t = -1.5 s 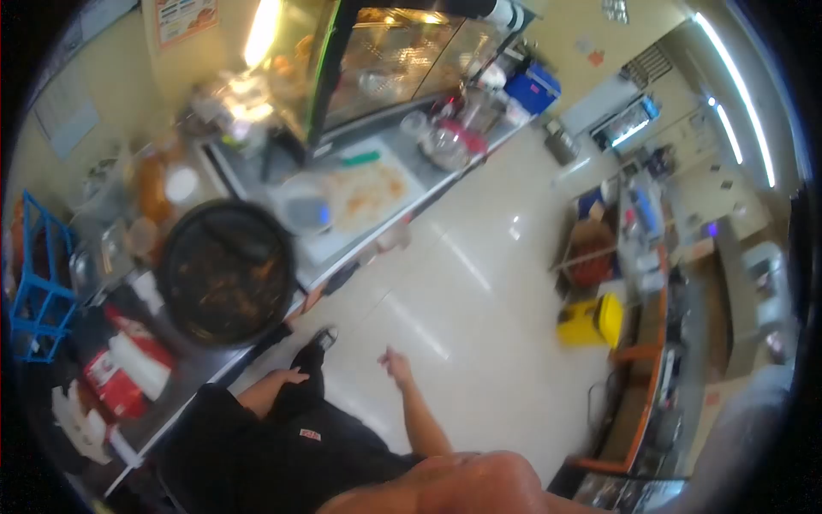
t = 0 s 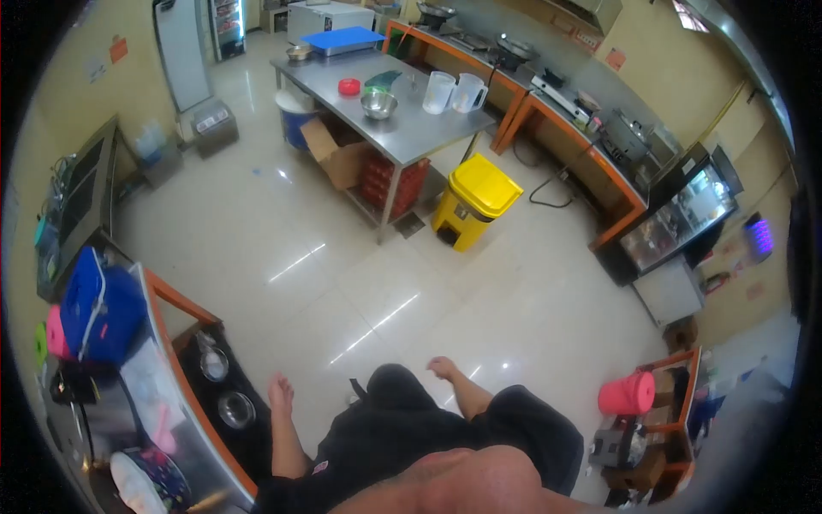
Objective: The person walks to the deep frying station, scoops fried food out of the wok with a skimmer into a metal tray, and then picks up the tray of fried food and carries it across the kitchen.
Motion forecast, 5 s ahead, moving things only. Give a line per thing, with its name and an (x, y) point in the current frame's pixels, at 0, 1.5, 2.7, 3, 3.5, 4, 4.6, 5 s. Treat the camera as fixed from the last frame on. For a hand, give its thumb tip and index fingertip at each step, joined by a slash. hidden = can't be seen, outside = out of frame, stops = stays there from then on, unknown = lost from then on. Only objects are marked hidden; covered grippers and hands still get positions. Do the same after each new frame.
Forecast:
grey bathroom door: hidden hidden hidden hidden hidden (151, 42) (151, 42) (120, 61)
left hand: (279, 375)/(282, 374) (235, 17)/(238, 18) (213, 15)/(215, 17) (214, 29)/(215, 30) (207, 31)/(209, 30) (191, 38)/(192, 38) (133, 76)/(132, 79) (109, 90)/(106, 94)
right hand: (428, 366)/(427, 368) (302, 118)/(299, 121) (244, 66)/(243, 67) (245, 45)/(245, 45) (249, 46)/(248, 47) (232, 50)/(231, 52) (155, 31)/(155, 30) (150, 40)/(150, 39)

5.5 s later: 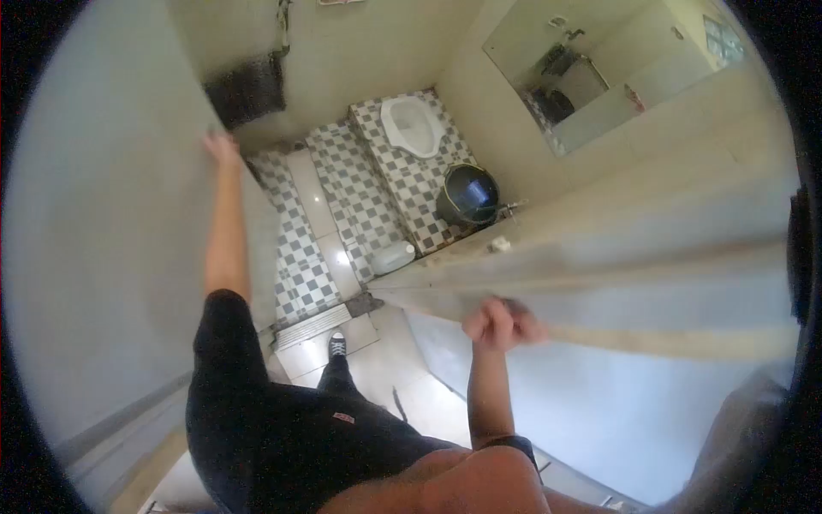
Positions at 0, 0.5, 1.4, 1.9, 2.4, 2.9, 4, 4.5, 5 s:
grey bathroom door: (122, 218) (353, 430) hidden hidden hidden hidden hidden hidden hidden
left hand: (223, 136)/(210, 129) (384, 260)/(378, 240) (472, 424)/(473, 422) outside outside outside outside outside outside
right hand: (488, 307)/(489, 302) (477, 437)/(475, 434) outside outside outside outside outside outside unknown

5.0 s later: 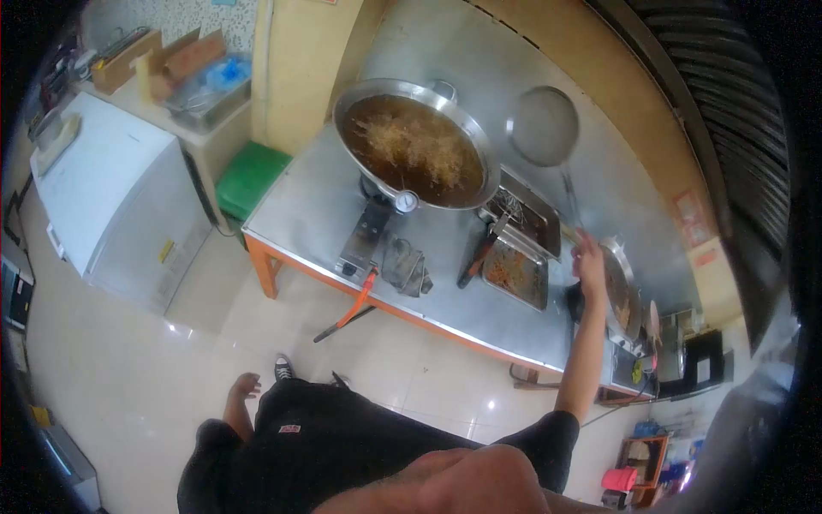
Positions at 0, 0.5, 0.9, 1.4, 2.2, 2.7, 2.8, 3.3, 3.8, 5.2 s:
long-handled wire mesh skimmer: (546, 131) (431, 179) (392, 147) (400, 137) (386, 126) (450, 127) (437, 138) (377, 143) (374, 141) (387, 136)
fried chicken pieces: (411, 145) (411, 145) (385, 137) (397, 132) (383, 133) (381, 138) (381, 138) (362, 131) (365, 132) (385, 133)
left hand: (259, 375)/(260, 377) (237, 365)/(239, 365) (218, 384)/(221, 384) (223, 368)/(227, 368) (221, 371)/(224, 372) (233, 362)/(236, 362) (232, 370)/(236, 370) (226, 386)/(229, 386) (219, 377)/(222, 376) (221, 379)/(225, 379)
right hand: (581, 238)/(575, 231) (510, 230)/(504, 217) (486, 213)/(475, 210) (477, 208)/(474, 208) (488, 211)/(493, 208) (506, 208)/(504, 201) (503, 211)/(496, 213) (483, 197)/(471, 198) (473, 190)/(464, 191) (471, 204)/(476, 202)

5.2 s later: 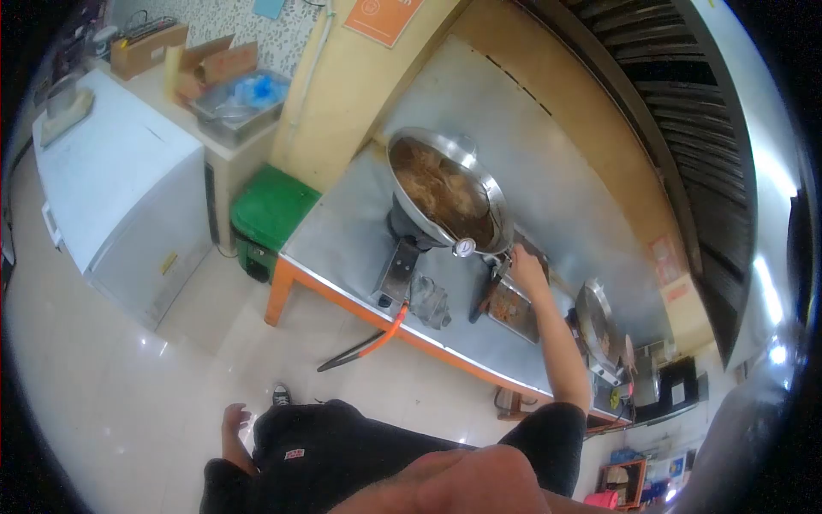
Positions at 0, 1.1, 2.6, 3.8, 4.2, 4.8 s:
long-handled wire mesh skimmer: (460, 195) (455, 212) (473, 179) (491, 215) (463, 214) (481, 194)
left hand: (242, 405)/(245, 405) (242, 419)/(244, 415) (238, 409)/(240, 409) (289, 431)/(289, 429) (319, 457)/(318, 454) (277, 423)/(278, 421)
right hand: (517, 255)/(518, 253) (527, 266)/(517, 264) (535, 247)/(537, 248) (539, 247)/(531, 244) (535, 244)/(525, 243) (534, 244)/(534, 245)

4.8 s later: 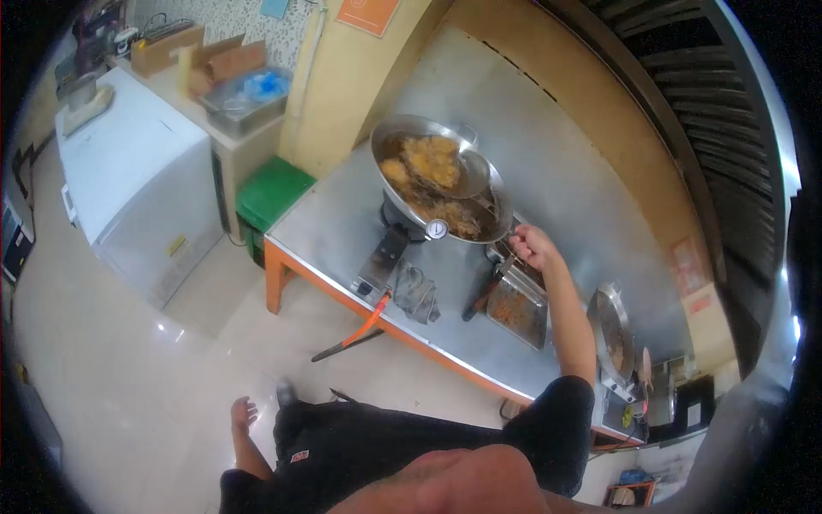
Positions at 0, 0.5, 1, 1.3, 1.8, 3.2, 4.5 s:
long-handled wire mesh skimmer: (457, 173) (452, 161) (463, 162) (473, 162) (517, 170) (638, 276) (567, 265)
fried chicken pieces: (429, 163) (427, 180) stops
left hand: (246, 400)/(249, 398) (237, 417)/(240, 418) (231, 386)/(233, 386) (236, 397)/(238, 397) (240, 415)/(242, 417) (386, 407)/(388, 406) (486, 316)/(483, 314)
right hand: (519, 230)/(518, 231) (514, 230)/(516, 227) (533, 271)/(533, 252) (531, 264)/(531, 246) (525, 248)/(522, 236) (645, 327)/(644, 318) (551, 315)/(557, 303)

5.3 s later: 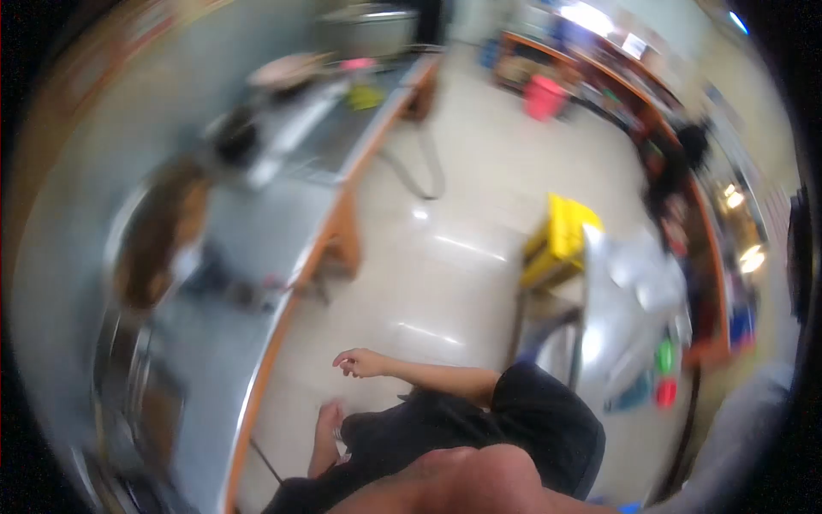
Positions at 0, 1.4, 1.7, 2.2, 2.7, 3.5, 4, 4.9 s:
sliding glass door of food warmer: hidden (731, 206) (731, 206) (731, 206) (731, 206) (737, 216) (742, 221) (743, 224)
left hand: (339, 400)/(339, 408) (543, 131)/(540, 134) (571, 135)/(569, 137) (677, 182)/(676, 185) (723, 199)/(723, 198) (731, 207)/(731, 206) (736, 210)/(736, 211) (742, 199)/(742, 200)
right hand: (341, 366)/(334, 367) (617, 171)/(615, 172) (626, 180)/(624, 181) (654, 215)/(650, 216) (696, 231)/(694, 233) stops

